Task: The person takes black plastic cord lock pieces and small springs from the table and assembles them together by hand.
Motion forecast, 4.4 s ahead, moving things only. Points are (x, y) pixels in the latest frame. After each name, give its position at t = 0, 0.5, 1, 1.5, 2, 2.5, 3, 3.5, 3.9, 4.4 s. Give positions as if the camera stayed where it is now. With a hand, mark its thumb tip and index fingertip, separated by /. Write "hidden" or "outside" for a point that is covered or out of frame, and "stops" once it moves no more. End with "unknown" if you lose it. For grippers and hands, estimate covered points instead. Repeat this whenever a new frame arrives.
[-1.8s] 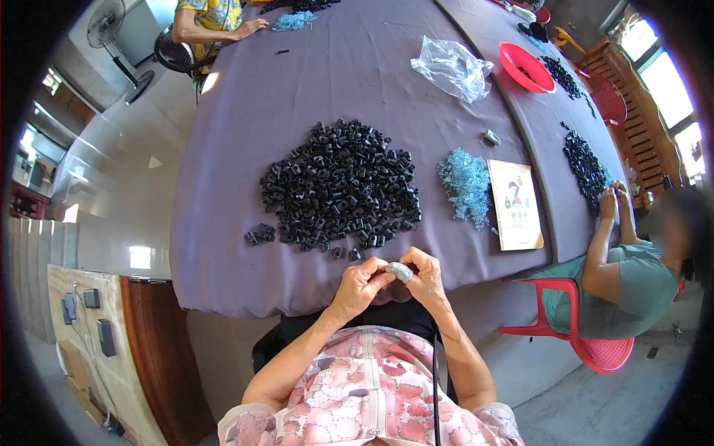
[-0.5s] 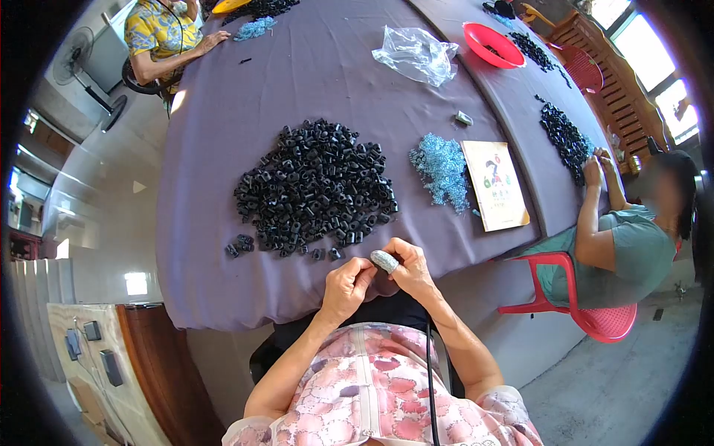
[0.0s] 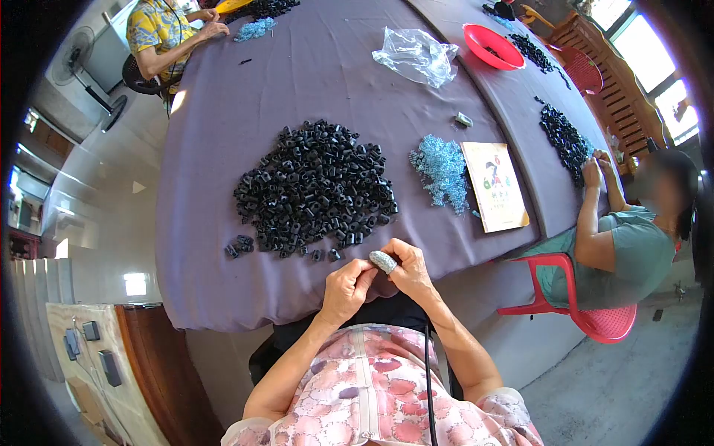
left hand: (373, 269)/(372, 268) (375, 270)/(372, 268) (372, 271)/(368, 271) (370, 274)/(367, 274) (370, 273)/(368, 274) (371, 274)/(365, 273) (371, 276)/(367, 276) (327, 279)/(324, 278) (339, 258)/(329, 250) (337, 254)/(329, 247)
right hand: (376, 259)/(381, 256) (381, 258)/(382, 256) (437, 256)/(437, 246) (431, 263)/(430, 254) (431, 266)/(431, 258) (430, 266)/(428, 256) (427, 264)/(426, 254) (375, 258)/(363, 245) (373, 255)/(359, 240) (382, 260)/(368, 246)

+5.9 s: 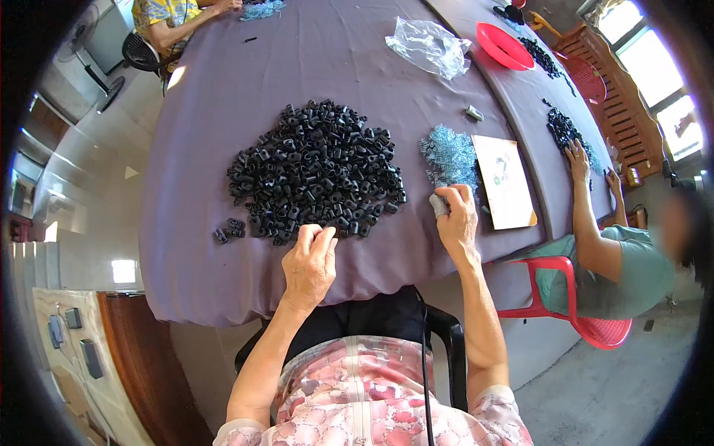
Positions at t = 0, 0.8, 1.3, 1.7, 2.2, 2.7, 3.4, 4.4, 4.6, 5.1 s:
left hand: (333, 240)/(333, 232) (438, 200)/(446, 178) (435, 201)/(440, 197) (437, 197)/(434, 200) (440, 198)/(436, 205) (439, 204)/(441, 201) (436, 201)/(440, 195) (439, 208)/(441, 204) (437, 205)/(438, 203) (439, 201)/(435, 207)
right hand: (444, 207)/(443, 190) (449, 207)/(443, 192) (448, 207)/(444, 192) (450, 209)/(445, 193) (450, 207)/(449, 196) (455, 203)/(450, 195) (444, 212)/(442, 201) (449, 207)/(447, 207) stops

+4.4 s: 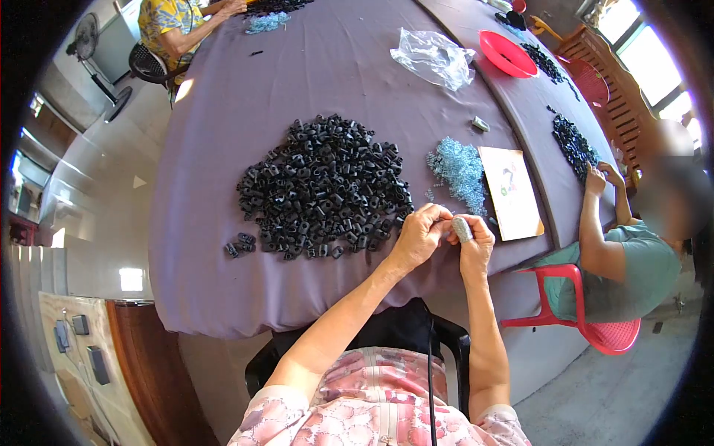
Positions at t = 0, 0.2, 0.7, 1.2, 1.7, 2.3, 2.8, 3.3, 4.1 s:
left hand: (447, 221)/(449, 217) (445, 218)/(446, 217) (447, 215)/(443, 221) (451, 218)/(444, 232) (449, 213)/(442, 230) (436, 206)/(443, 208) (430, 204)/(433, 203) (437, 209)/(439, 206) (435, 207)/(439, 207)
right hand: (457, 220)/(455, 220) (454, 222)/(452, 215) (453, 226)/(451, 220) (456, 228)/(457, 221) (451, 227)/(450, 220) (468, 232)/(469, 219) (453, 224)/(447, 209) (461, 226)/(457, 214) (452, 218)/(452, 203)

